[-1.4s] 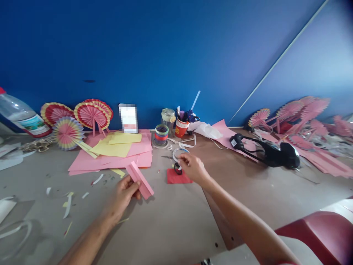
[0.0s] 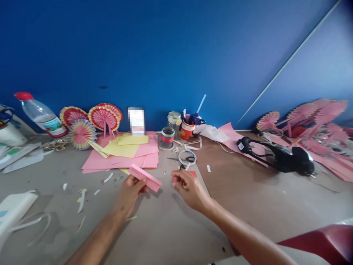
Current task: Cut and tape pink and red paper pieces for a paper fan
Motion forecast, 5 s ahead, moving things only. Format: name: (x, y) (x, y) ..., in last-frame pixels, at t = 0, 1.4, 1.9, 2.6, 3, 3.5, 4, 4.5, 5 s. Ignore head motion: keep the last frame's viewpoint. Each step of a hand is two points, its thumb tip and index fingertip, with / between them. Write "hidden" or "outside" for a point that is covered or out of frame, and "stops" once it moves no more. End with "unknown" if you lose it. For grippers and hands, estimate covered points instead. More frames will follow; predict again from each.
folded pink paper piece: (145, 177) (153, 188) (154, 189) (157, 188) (157, 187) (158, 188) (160, 187) (157, 189) (155, 189)
left hand: (148, 177)/(144, 178) (147, 185)/(142, 186) (149, 191)/(151, 195) (143, 193)/(151, 197) (145, 192)/(151, 195) (145, 192)/(150, 197) (160, 197)/(167, 192) (153, 200)/(166, 194) (151, 202)/(165, 195)
right hand: (176, 183)/(172, 178) (163, 191)/(165, 195) (164, 192)/(166, 197) (171, 187)/(171, 193) (172, 186)/(172, 191) (177, 191)/(174, 195) (177, 194)/(174, 195) (183, 158)/(182, 155) (190, 154)/(184, 148)

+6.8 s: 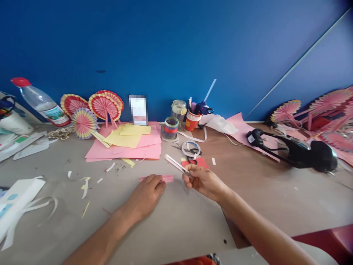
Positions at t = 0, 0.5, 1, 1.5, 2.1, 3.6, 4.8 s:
silver utility knife: (179, 166) (184, 171) (188, 178) (178, 184) (161, 159) (162, 152) (185, 184)
left hand: (159, 188)/(164, 188) (158, 187)/(165, 188) (161, 185)/(165, 188) (160, 183)/(164, 171) (152, 170)/(155, 174) (157, 182)/(163, 183) (154, 184)/(159, 188)
right hand: (189, 171)/(186, 172) (192, 176)/(187, 176) (195, 180)/(193, 183) (187, 187)/(183, 191) (162, 156)/(157, 153) (167, 157)/(170, 167) (192, 186)/(187, 187)

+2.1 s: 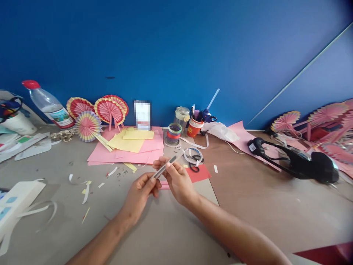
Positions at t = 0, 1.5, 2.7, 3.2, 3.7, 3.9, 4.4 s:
silver utility knife: (167, 166) (167, 159) (188, 192) (187, 194) (186, 195) stops
left hand: (157, 177)/(159, 180) (161, 189)/(167, 190) (157, 191)/(162, 195) (157, 188)/(161, 194) (157, 189)/(166, 191) (162, 193)/(169, 197) (161, 190)/(167, 195)
right hand: (168, 162)/(163, 159) (173, 164)/(175, 174) (196, 194)/(190, 196) (198, 193)/(187, 193) (197, 195)/(187, 194) (198, 197)/(187, 195) (196, 202)/(182, 195)

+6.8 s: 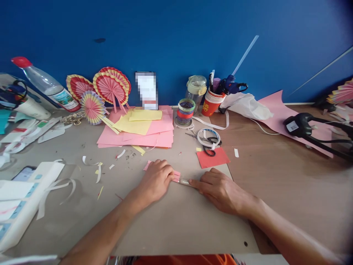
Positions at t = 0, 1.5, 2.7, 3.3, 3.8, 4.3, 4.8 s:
left hand: (172, 173)/(171, 179) (172, 171)/(173, 178) (172, 169)/(173, 177) (173, 169)/(173, 176) (174, 170)/(174, 176) (173, 175)/(177, 179) (166, 172)/(178, 176)

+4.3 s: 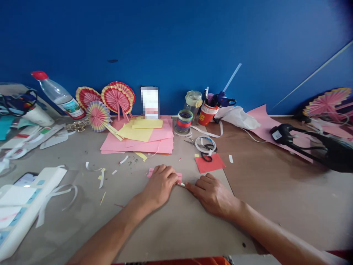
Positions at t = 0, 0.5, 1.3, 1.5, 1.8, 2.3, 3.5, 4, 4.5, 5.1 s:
silver utility knife: (188, 187) (188, 187) (188, 189) (184, 189) (182, 190) (173, 199) (191, 184) (182, 187) (176, 187) (173, 187)
left hand: (175, 180)/(178, 183) (168, 177)/(179, 181) (163, 178)/(179, 185) (164, 178)/(178, 184) (165, 181)/(178, 184) (165, 181)/(178, 185) (174, 177)/(170, 178) (175, 178)/(171, 180) (167, 180)/(173, 174) (157, 182)/(168, 183)
right hand: (195, 190)/(186, 185) (198, 190)/(186, 185) (199, 193)/(187, 188) (196, 195)/(185, 189) (194, 196)/(183, 189) (185, 204)/(174, 199) (202, 189)/(191, 183) (191, 192)/(179, 185) (186, 192)/(175, 186) (184, 191)/(174, 186)

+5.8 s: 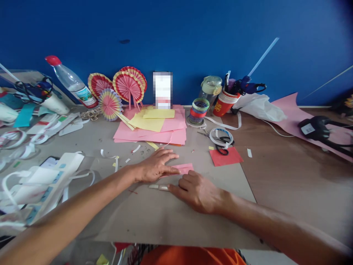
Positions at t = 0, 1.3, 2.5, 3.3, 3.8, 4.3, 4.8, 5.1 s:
narrow pink paper strip: hidden (187, 154) (172, 149) (168, 151) stops
silver utility knife: (168, 188) (211, 158) (206, 151) stops
white tape roll: (221, 137) (221, 137) (221, 137) (221, 137) (220, 134) (222, 133) (231, 124) (233, 127)
black-handled scissors: (220, 143) (220, 143) (220, 143) (220, 143) (220, 143) (220, 141) (225, 134) (234, 137)
left hand: (171, 173)/(181, 174) (181, 158)/(180, 162) (173, 150)/(172, 151) (174, 150)/(173, 155) stops
right hand: (180, 193)/(169, 187) (204, 159)/(197, 160) (188, 155)/(189, 158) (197, 148)/(193, 151) (219, 146)/(217, 151) (224, 140)/(221, 138) (231, 130)/(227, 129) (233, 129)/(228, 131)

